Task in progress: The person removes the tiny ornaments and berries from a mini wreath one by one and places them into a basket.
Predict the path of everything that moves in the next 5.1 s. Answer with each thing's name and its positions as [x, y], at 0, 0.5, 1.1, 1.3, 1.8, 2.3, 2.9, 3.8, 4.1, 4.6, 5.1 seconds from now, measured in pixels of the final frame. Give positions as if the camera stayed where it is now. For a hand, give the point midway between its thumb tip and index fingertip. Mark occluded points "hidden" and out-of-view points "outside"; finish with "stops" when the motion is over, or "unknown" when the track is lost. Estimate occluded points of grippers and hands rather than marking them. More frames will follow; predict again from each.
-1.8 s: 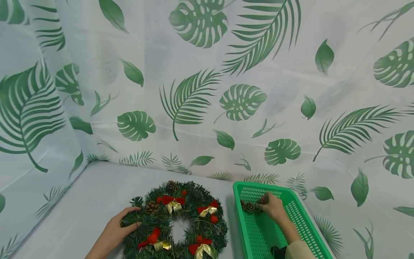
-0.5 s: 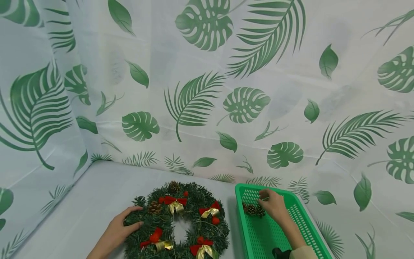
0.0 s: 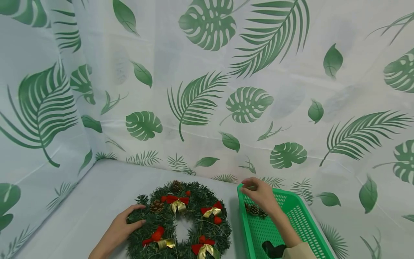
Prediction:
small brown pine cone: [176, 187] [176, 187] [176, 187] [176, 187] [176, 187] [178, 185] [181, 182] [191, 176] [195, 180] [200, 184] [207, 187]
right hand: [248, 186] [224, 183] [195, 182] [191, 183] [185, 184] [182, 184] [184, 182] [194, 178] [200, 177] [205, 179] [213, 181]

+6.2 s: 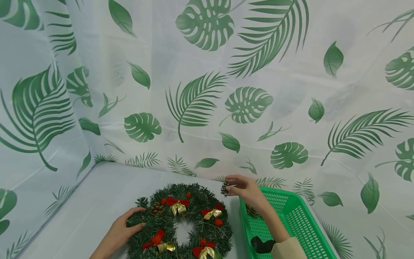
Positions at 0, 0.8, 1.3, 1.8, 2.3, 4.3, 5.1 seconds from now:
small brown pine cone: [226, 189] [240, 194] [251, 199] [263, 204] [271, 207] [276, 211] [274, 213]
right hand: [233, 183] [246, 187] [259, 191] [269, 197] [277, 202] [282, 208] [280, 204]

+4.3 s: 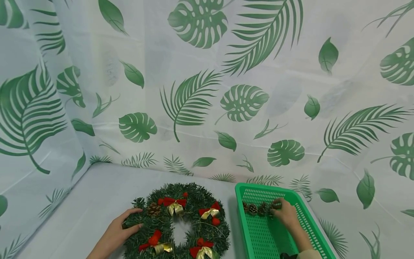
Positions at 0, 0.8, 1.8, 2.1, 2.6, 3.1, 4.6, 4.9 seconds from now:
right hand: [279, 205] [277, 201] [258, 197] [253, 196] [242, 197] [224, 195] [184, 199] [178, 200]

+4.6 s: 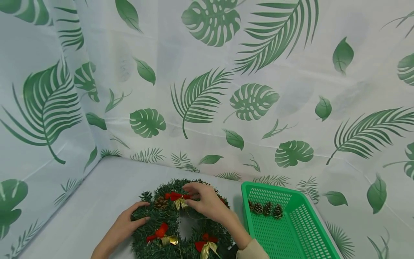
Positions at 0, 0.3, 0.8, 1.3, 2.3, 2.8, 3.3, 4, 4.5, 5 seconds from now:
small brown pine cone: [161, 203] [161, 203] [161, 203] [161, 203] [163, 203] [163, 203] [164, 199] [173, 192] [184, 191] [193, 192]
right hand: [191, 195] [185, 195] [176, 199] [169, 200] [168, 205] [169, 205] [171, 201] [182, 193] [192, 192] [201, 192]

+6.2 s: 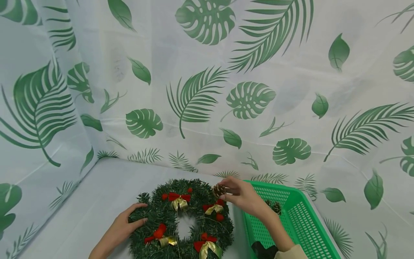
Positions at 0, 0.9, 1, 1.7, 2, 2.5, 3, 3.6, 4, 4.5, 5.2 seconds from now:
small brown pine cone: [219, 191] [247, 198] [249, 199] [256, 208] [255, 211] [255, 212] [255, 212] [255, 213] [253, 215] stops
right hand: [226, 190] [253, 197] [255, 199] [262, 210] [259, 212] [257, 214] [257, 214] [257, 215] [259, 213] [261, 210] [255, 207]

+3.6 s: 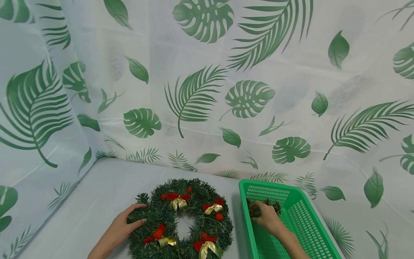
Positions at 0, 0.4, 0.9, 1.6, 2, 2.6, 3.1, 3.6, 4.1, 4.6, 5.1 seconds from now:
right hand: [257, 214] [259, 212] [260, 209] [255, 206] [245, 207] [232, 212] [229, 216] [225, 216] stops

